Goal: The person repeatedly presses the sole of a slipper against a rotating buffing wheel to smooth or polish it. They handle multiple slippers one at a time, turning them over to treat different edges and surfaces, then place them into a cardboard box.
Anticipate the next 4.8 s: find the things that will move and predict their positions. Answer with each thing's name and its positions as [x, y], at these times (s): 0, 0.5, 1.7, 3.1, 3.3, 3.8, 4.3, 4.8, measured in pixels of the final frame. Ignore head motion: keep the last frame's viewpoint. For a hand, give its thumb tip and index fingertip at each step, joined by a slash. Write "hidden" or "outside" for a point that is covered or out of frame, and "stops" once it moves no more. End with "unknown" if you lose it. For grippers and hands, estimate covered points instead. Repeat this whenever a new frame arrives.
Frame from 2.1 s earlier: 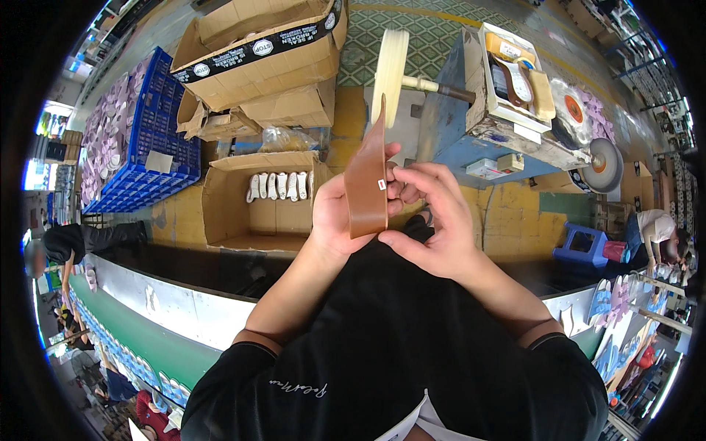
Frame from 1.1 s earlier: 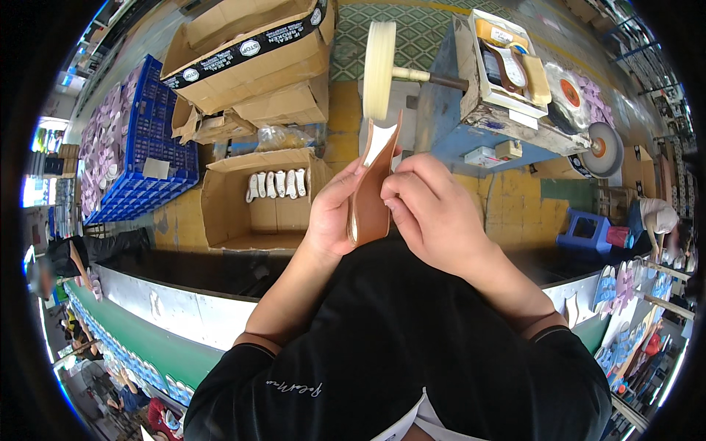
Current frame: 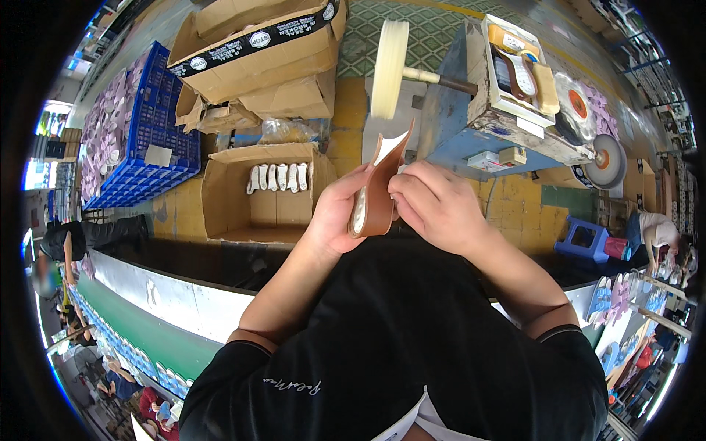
brown and white wedge sole: [378, 185] [381, 182] [377, 188] [367, 172] [376, 164] [388, 140] stops
left hand: [366, 167]/[395, 158] [372, 167]/[398, 168] [377, 165]/[409, 181] [347, 159]/[364, 157] [366, 151]/[383, 156] [386, 137]/[398, 140] [387, 135]/[400, 142] [394, 133]/[399, 137]
right hand: [399, 203]/[396, 187] [405, 191]/[411, 178] [401, 184]/[414, 172] [363, 198]/[368, 166] [368, 182]/[377, 166] [376, 140]/[385, 149] [372, 138]/[389, 143] [372, 145]/[397, 144]

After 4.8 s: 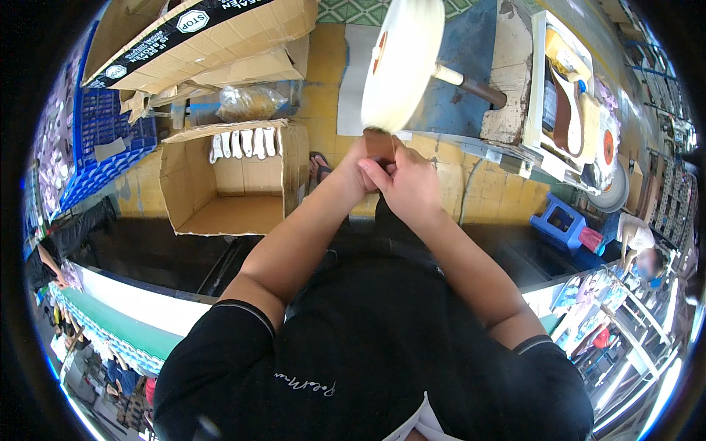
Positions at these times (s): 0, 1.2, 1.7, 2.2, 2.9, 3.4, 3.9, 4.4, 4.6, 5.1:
brown and white wedge sole: [379, 147] [384, 218] [404, 281] [428, 320] [402, 249] [417, 251] [459, 243] [444, 279] [400, 253] [371, 215]
left hand: [386, 130]/[392, 134] [392, 183]/[410, 189] [443, 255]/[449, 254] [435, 299]/[458, 280] [378, 232]/[418, 232] [418, 248]/[431, 225] [443, 219]/[425, 199] [420, 282]/[430, 222] [399, 255]/[409, 207] [377, 218]/[357, 189]
right hand: [361, 162]/[391, 155] [405, 246]/[412, 207] [459, 280]/[463, 263] [485, 311]/[494, 299] [451, 267]/[486, 214] [447, 278]/[511, 231] [467, 281]/[463, 238] [468, 299]/[439, 257] [435, 241]/[411, 225] [371, 255]/[368, 195]

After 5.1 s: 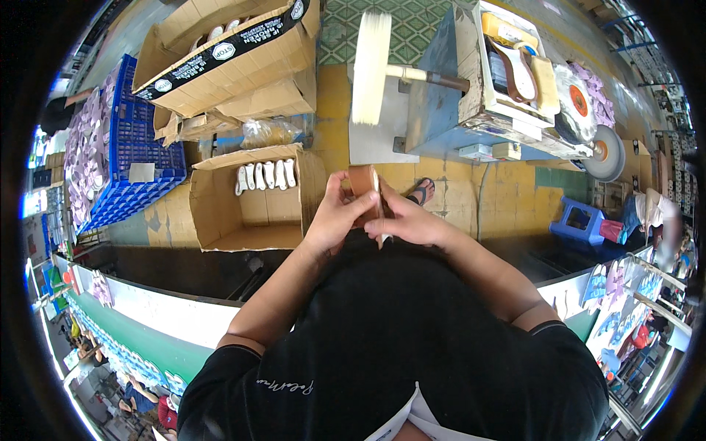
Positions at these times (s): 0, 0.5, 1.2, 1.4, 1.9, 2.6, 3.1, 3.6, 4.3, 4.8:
brown and white wedge sole: [367, 193] [367, 156] [371, 151] [369, 148] [361, 148] [353, 139] [354, 153] [357, 146] [358, 147] [351, 134]
left hand: [372, 192]/[356, 176] [357, 143]/[362, 148] [364, 130]/[373, 143] [360, 132]/[368, 147] [353, 129]/[360, 141] [346, 158]/[339, 102] [347, 136]/[356, 144] [350, 127]/[356, 139] [348, 130]/[358, 141] [342, 134]/[349, 106]
right hand: [368, 223]/[365, 179] [369, 151]/[359, 157] [370, 133]/[362, 151] [367, 139]/[361, 157] [362, 129]/[351, 148] [355, 201]/[370, 116] [357, 151]/[351, 158] [358, 131]/[351, 151] [359, 131]/[350, 152] [345, 191]/[371, 118]

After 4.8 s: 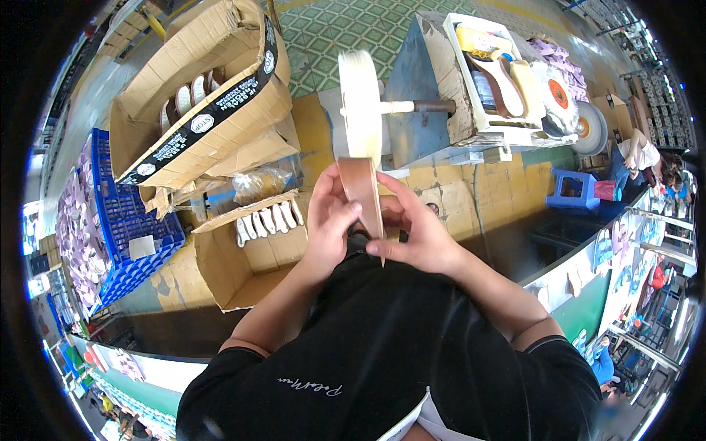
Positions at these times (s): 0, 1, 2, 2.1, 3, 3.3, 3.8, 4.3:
brown and white wedge sole: [363, 195] [405, 251] [385, 260] [384, 258] [401, 235] [522, 85] [503, 68] [507, 67]
brown and white wedge sole: [502, 86] [502, 86] [502, 86] [502, 86] [502, 86] [502, 86] [502, 86] [516, 76]
left hand: [356, 199]/[352, 164] [435, 310]/[419, 245] [359, 290]/[386, 236] [396, 289]/[383, 240] [404, 256]/[389, 208] [407, 250]/[398, 216] [383, 231]/[381, 212] [394, 236]/[392, 221]
right hand: [371, 252]/[376, 173] [413, 296]/[434, 241] [403, 325]/[397, 246] [401, 326]/[397, 248] [411, 279]/[423, 233] [529, 112]/[543, 107] [488, 104]/[514, 90] [504, 91]/[525, 89]

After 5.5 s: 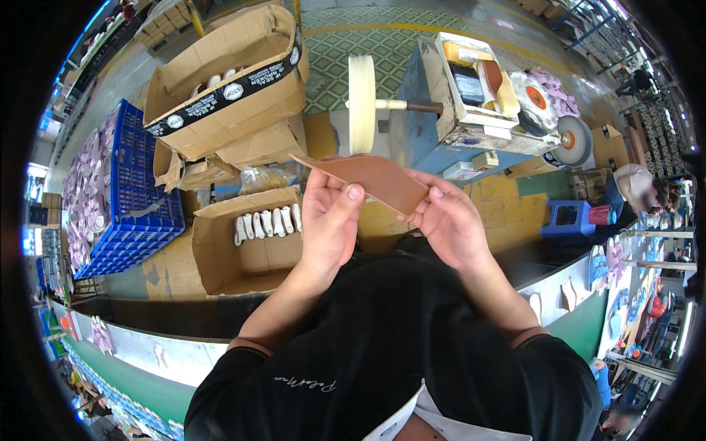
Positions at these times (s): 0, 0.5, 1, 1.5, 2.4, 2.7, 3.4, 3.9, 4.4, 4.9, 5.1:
brown and white wedge sole: [375, 180] [363, 177] [365, 185] [366, 193] [363, 188] [359, 193] [362, 179] [367, 183] [366, 183] stops
left hand: [352, 188]/[347, 158] [328, 173]/[351, 157] [339, 178]/[358, 164] [348, 182]/[359, 172] [343, 178]/[357, 172] [336, 181]/[351, 173] [351, 196]/[345, 164] [355, 205]/[346, 166] [364, 206]/[358, 168] [358, 196]/[355, 164] [359, 194]/[356, 163]
right hand: [436, 188]/[402, 173] [417, 198]/[400, 175] [418, 214]/[408, 199] [412, 227]/[411, 220] [412, 215]/[409, 209] [446, 164]/[444, 158] [406, 207]/[410, 196] [402, 217]/[409, 208] [400, 210]/[404, 198] [405, 197]/[408, 189] [403, 196]/[406, 189]

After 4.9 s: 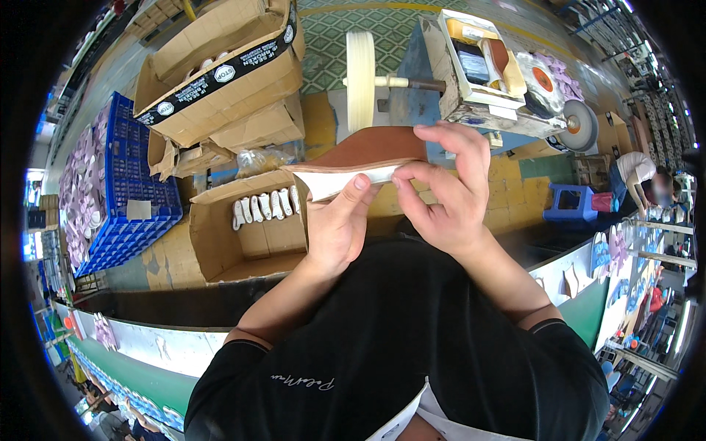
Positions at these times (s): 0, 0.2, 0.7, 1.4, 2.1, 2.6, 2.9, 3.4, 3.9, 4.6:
brown and white wedge sole: [364, 160] [363, 159] [367, 156] [371, 159] [365, 226] [371, 187] [366, 186] [366, 155] stops
left hand: [357, 178]/[354, 143] [359, 175]/[356, 142] [361, 172]/[358, 142] [334, 161]/[363, 150] [365, 196]/[380, 200] [342, 171]/[367, 175] [343, 164]/[365, 170] [356, 144]/[367, 152] [367, 145]/[372, 155] [373, 144]/[376, 153]
right hand: [408, 179]/[412, 170] [406, 177]/[410, 170] [399, 167]/[425, 129] [390, 192]/[401, 154] [388, 181]/[400, 132] [392, 219]/[390, 179] [374, 199]/[377, 176] [370, 157]/[372, 154] [374, 151]/[367, 155] [375, 148]/[369, 154]

